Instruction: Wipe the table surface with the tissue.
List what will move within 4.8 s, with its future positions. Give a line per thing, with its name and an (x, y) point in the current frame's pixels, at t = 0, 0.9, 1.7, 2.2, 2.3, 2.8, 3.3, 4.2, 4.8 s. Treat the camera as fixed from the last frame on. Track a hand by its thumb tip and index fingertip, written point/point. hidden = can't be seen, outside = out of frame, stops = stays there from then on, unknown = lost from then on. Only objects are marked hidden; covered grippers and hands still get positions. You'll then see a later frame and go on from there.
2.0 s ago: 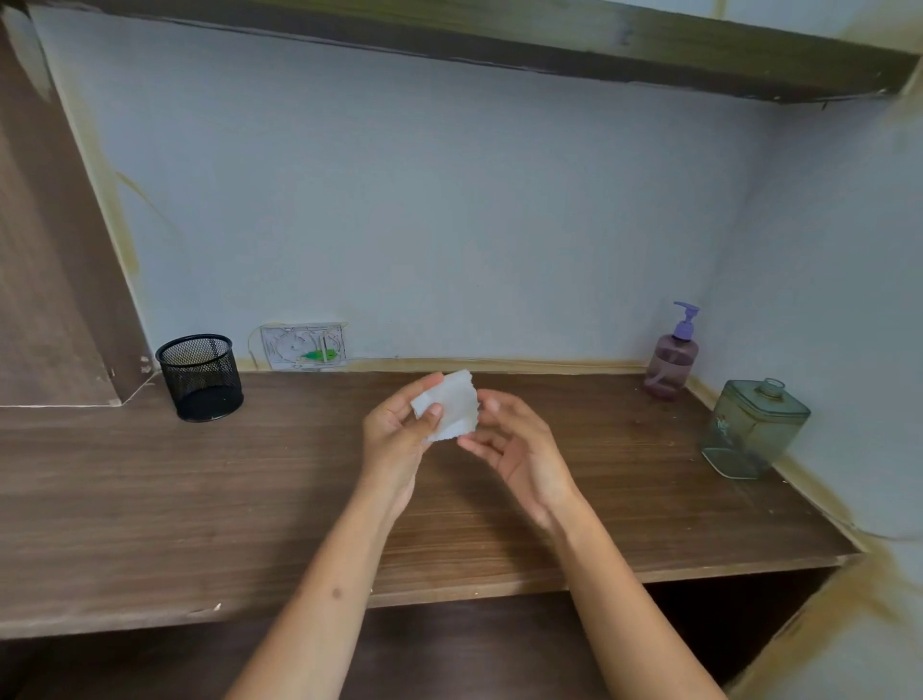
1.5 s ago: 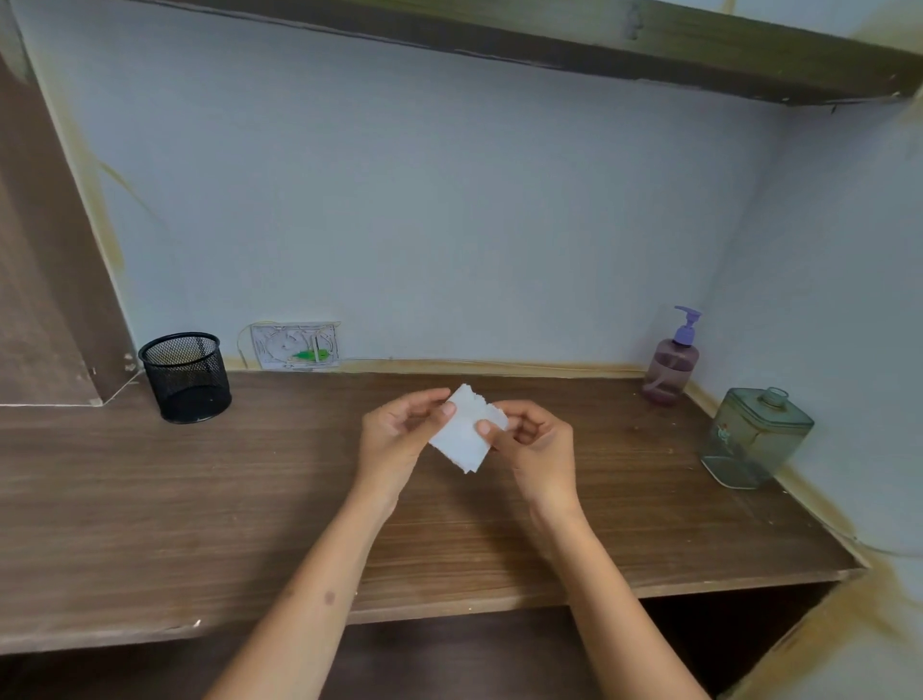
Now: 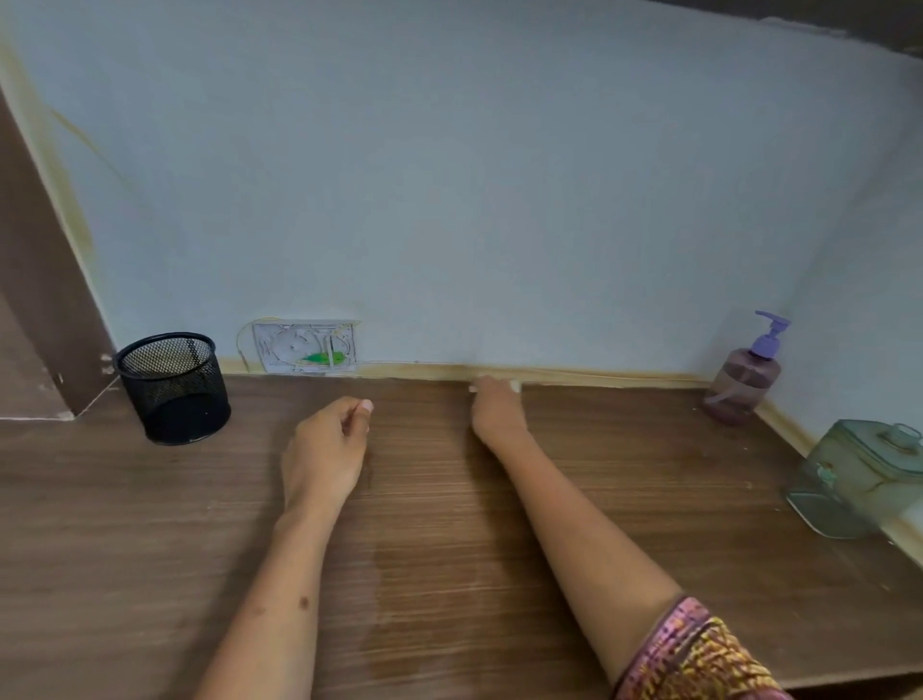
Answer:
white folded tissue: (498, 387) (566, 411) (549, 458) (612, 409) (624, 393) (560, 392) (375, 398) (576, 400) (394, 461)
left hand: (361, 398)/(368, 405) (361, 405)/(371, 411) (375, 414)/(383, 416) (379, 419)/(386, 422) (376, 416)/(382, 419) (350, 400)/(359, 403) (328, 402)/(335, 407) (349, 410)/(357, 411) (346, 410)/(354, 412)
right hand: (488, 397)/(479, 393) (581, 427)/(550, 411) (551, 468)/(526, 457) (615, 395)/(608, 384) (628, 394)/(619, 386) (545, 397)/(539, 390) (370, 414)/(354, 406) (591, 410)/(581, 394) (411, 479)/(378, 468)

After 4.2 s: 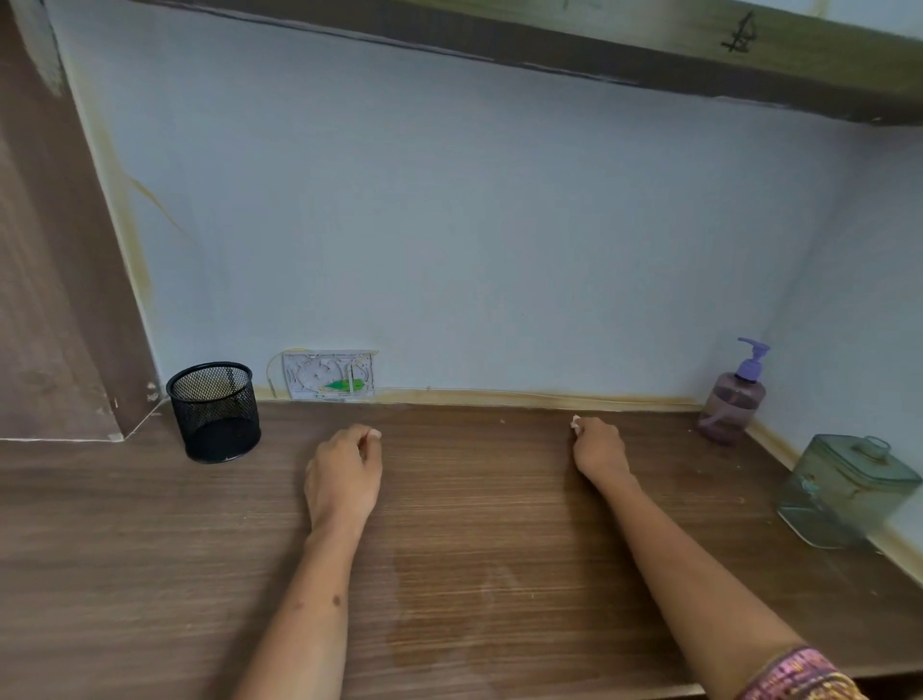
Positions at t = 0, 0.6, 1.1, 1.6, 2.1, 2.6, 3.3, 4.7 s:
white folded tissue: (577, 423) (411, 477) (601, 441) (561, 448) (414, 538) (642, 475) (465, 510) (548, 492)
left hand: (370, 431)/(376, 433) (367, 430)/(373, 433) (376, 438)/(382, 441) (358, 442)/(368, 440) (357, 441)/(367, 439) (368, 440)/(375, 439) (387, 449)/(394, 449) (395, 456)/(405, 458)
right hand: (591, 432)/(581, 418) (426, 494)/(396, 483) (611, 456)/(584, 438) (561, 460)/(549, 435) (445, 550)/(404, 543) (651, 491)/(626, 468) (461, 527)/(436, 511) (558, 515)/(527, 483)

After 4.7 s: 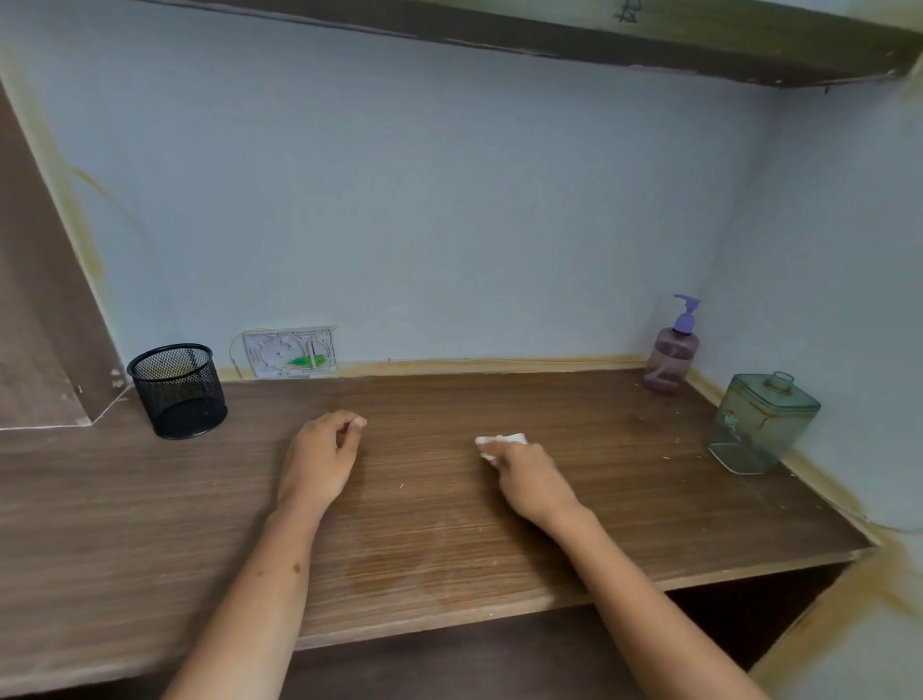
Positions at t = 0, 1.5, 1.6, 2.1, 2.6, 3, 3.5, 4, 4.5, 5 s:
white folded tissue: (499, 443) (493, 476) (409, 508) (503, 515) (634, 491) (394, 562) (526, 554) (603, 539) (449, 568) (501, 528)
right hand: (508, 462)/(480, 437) (503, 502)/(468, 467) (425, 537)/(383, 508) (528, 534)/(486, 514) (646, 518)/(615, 478) (424, 603)/(368, 551) (589, 597)/(516, 552) (634, 576)/(585, 534) (474, 609)/(420, 560) (505, 491)/(489, 498)

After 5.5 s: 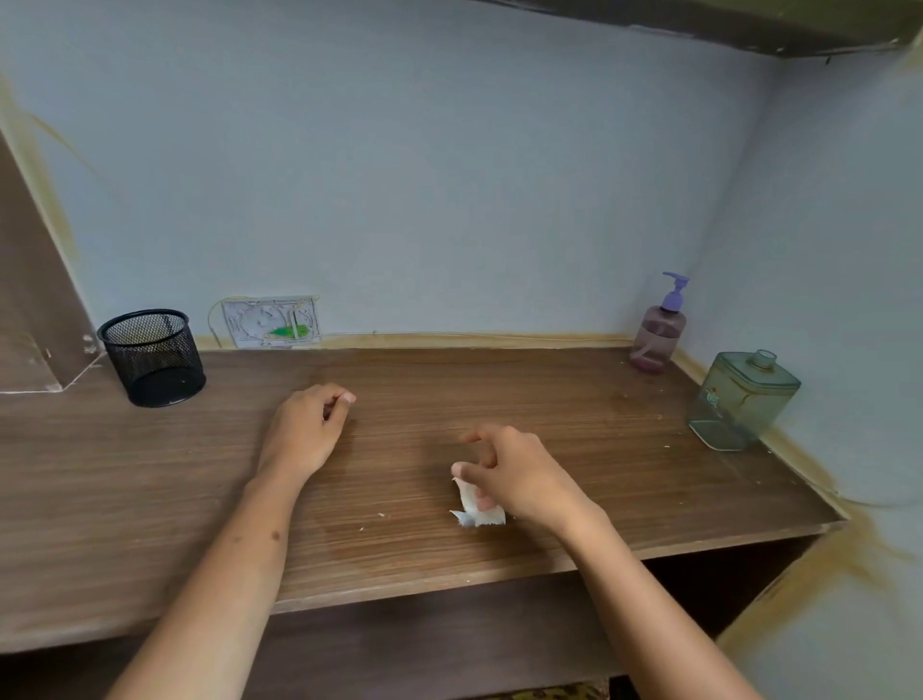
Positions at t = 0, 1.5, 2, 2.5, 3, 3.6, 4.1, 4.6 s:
white folded tissue: (477, 504) (395, 557) (651, 474) (475, 498) (661, 441) (439, 495) (520, 481) (454, 516)
right hand: (459, 464)/(460, 439) (452, 558)/(393, 546) (678, 502)/(651, 465) (517, 518)/(469, 484) (688, 453)/(664, 435) (462, 507)/(436, 480) (541, 492)/(520, 467) (485, 554)/(453, 527)

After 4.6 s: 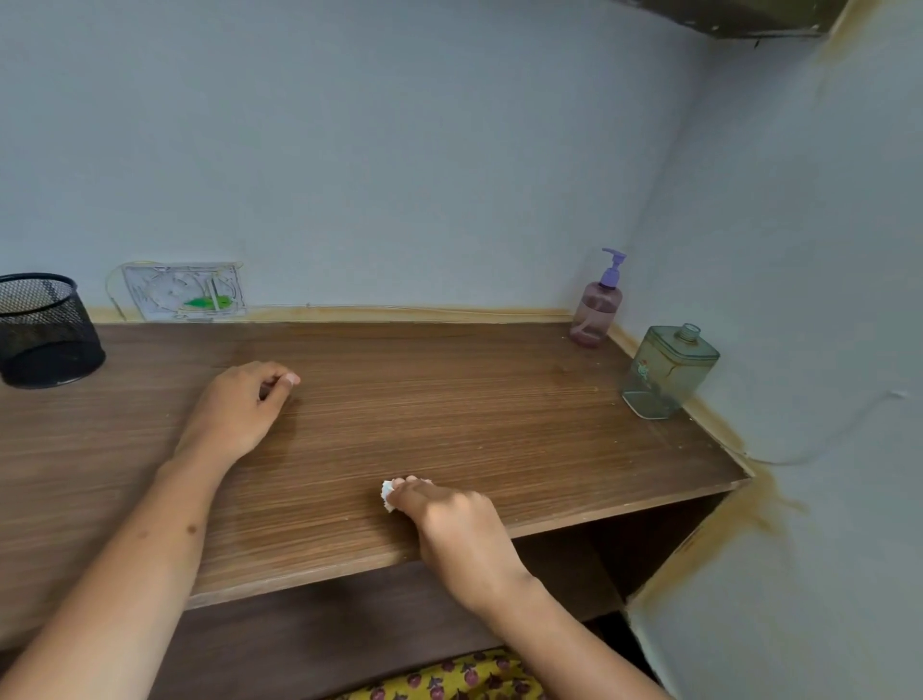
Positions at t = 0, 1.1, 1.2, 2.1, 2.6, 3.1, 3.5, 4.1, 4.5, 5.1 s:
white folded tissue: (391, 492) (450, 465) (386, 485) (324, 394) (443, 397) (362, 456) (432, 475) (397, 417) (400, 444) (272, 429)
left hand: (290, 377)/(300, 382) (290, 380)/(303, 383) (289, 379)/(302, 383) (303, 374)/(313, 378) (305, 369)/(316, 371) (310, 371)/(319, 374) (307, 374)/(317, 377) (302, 376)/(312, 378) (282, 369)/(294, 373) (246, 365)/(261, 365)
right hand: (423, 528)/(390, 504) (479, 490)/(439, 467) (409, 494)/(382, 477) (359, 419)/(321, 408) (479, 414)/(437, 395) (401, 485)/(360, 450) (488, 509)/(433, 470) (426, 450)/(396, 413) (444, 474)/(398, 432) (282, 454)/(273, 433)

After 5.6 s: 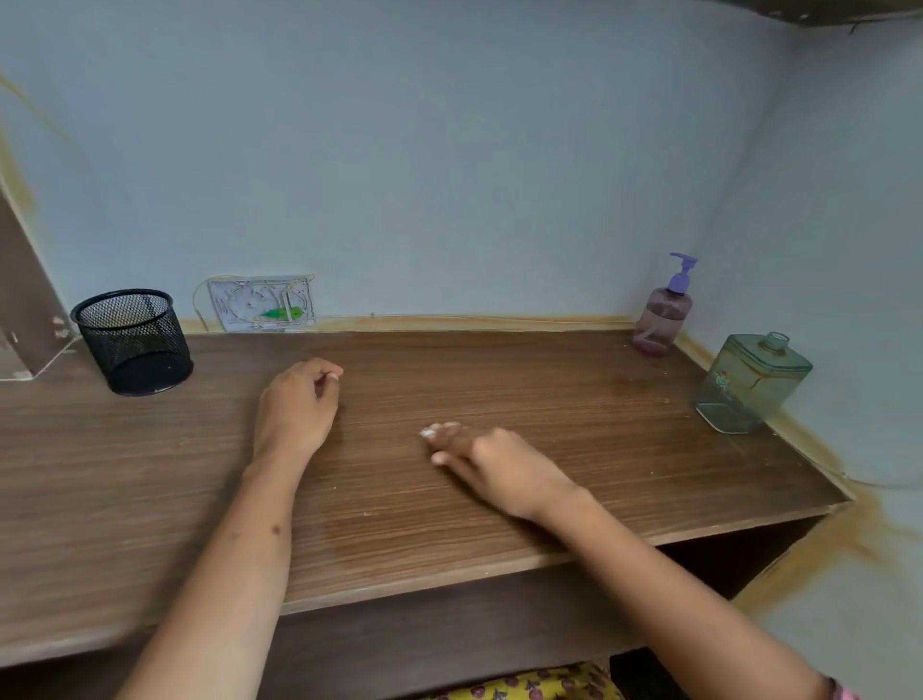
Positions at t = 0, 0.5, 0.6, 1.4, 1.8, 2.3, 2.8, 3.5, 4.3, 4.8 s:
white folded tissue: (428, 433) (617, 391) (613, 386) (349, 357) (508, 340) (566, 347) (395, 383) (600, 359) (388, 354) (535, 337)
left hand: (328, 373)/(340, 370) (336, 377)/(347, 372) (338, 376)/(349, 372) (341, 376)/(351, 372) (343, 377)/(355, 374) stops
right hand: (438, 452)/(425, 427) (633, 410)/(621, 401) (625, 400)/(619, 399) (373, 376)/(342, 370) (533, 352)/(506, 335) (578, 357)/(573, 355) (424, 390)/(398, 386) (614, 372)/(606, 367) (420, 367)/(386, 345) (553, 353)/(534, 336)

